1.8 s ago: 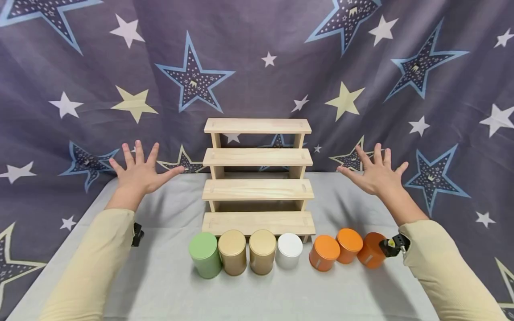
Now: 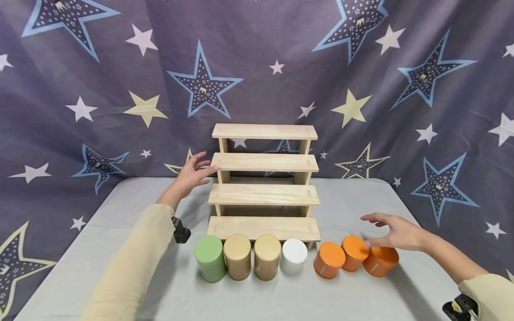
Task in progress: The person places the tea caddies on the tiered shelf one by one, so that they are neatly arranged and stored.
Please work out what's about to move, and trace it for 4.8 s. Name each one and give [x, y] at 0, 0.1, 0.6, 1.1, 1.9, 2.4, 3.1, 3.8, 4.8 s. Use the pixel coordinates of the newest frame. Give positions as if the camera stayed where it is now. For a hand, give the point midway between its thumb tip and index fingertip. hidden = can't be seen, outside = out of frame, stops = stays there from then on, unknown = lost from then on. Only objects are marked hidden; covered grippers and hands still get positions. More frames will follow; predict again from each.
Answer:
orange tea caddy: [381, 259] [381, 259] [381, 259] [380, 258] [382, 255] [383, 241] [373, 215] [355, 195] [327, 173]
right hand: [357, 229] [358, 233] [364, 247] [366, 251] [370, 248] [372, 232] [366, 207] [348, 188] [320, 166]

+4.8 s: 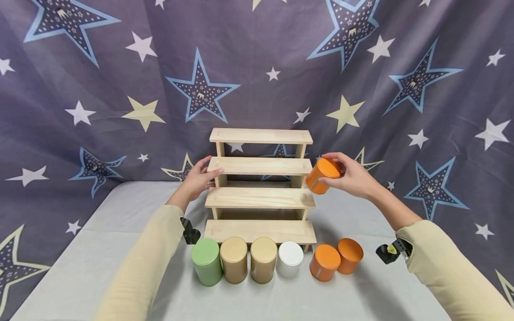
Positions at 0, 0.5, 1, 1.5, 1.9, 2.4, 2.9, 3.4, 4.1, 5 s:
orange tea caddy: [322, 176] [308, 167] [293, 159] [276, 156] [264, 154] [256, 155] [247, 154] [245, 153] [241, 154] [237, 156]
right hand: [316, 169] [302, 159] [286, 151] [268, 147] [256, 146] [248, 147] [239, 145] [236, 144] [232, 146] [230, 149]

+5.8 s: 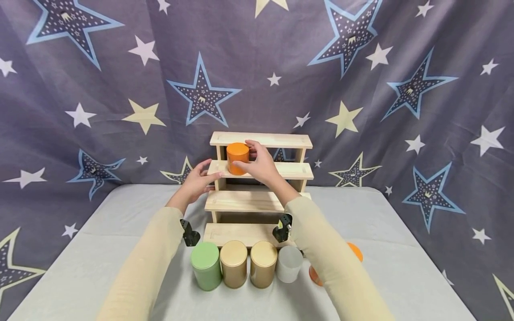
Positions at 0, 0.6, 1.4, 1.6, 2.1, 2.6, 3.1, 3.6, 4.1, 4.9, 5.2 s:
orange tea caddy: [355, 252] [355, 252] [355, 252] [355, 252] [355, 252] [355, 252] [355, 252] [355, 252] [355, 252] [362, 264] [361, 264]
right hand: [235, 151] [244, 157] [261, 169] [267, 171] [281, 179] [296, 190] [310, 207] [324, 225] [337, 245] [339, 253] [339, 253]

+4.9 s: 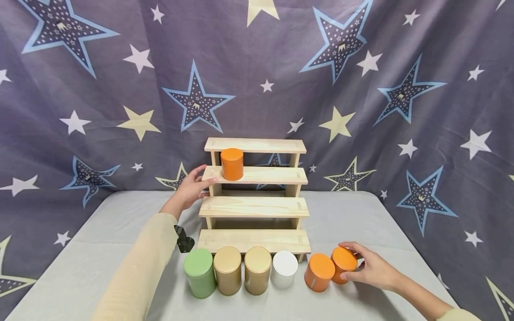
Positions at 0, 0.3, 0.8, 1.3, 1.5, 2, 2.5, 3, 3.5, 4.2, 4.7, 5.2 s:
orange tea caddy: [344, 265] [343, 265] [344, 266] [344, 266] [343, 265] [343, 260] [340, 253] [341, 244] [339, 234] [330, 221] [321, 212] [315, 204]
right hand: [334, 257] [334, 257] [332, 256] [331, 256] [331, 256] [333, 252] [332, 243] [334, 234] [331, 224] [323, 210] [312, 200] [306, 193]

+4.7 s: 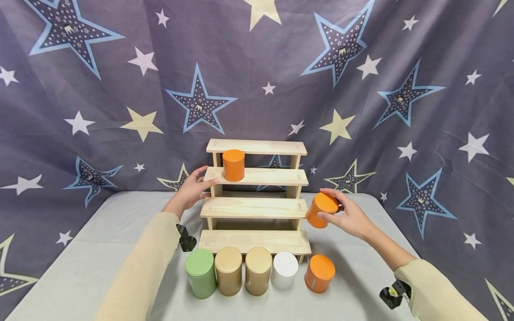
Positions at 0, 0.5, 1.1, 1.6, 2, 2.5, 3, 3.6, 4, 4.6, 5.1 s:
orange tea caddy: [322, 210] [316, 202] [307, 193] [300, 183] [293, 179] [283, 173] [277, 169] [270, 167] [269, 166] [266, 166] [264, 167]
right hand: [313, 201] [307, 193] [299, 185] [292, 175] [284, 170] [274, 164] [268, 160] [261, 158] stops

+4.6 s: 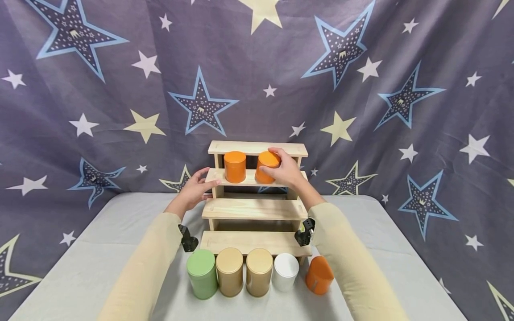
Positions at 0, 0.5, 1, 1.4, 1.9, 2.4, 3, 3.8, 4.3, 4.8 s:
right hand: [259, 158] [259, 158] [259, 159] [260, 158] [267, 160] [272, 169] [285, 178] [302, 209] [307, 238] [315, 259]

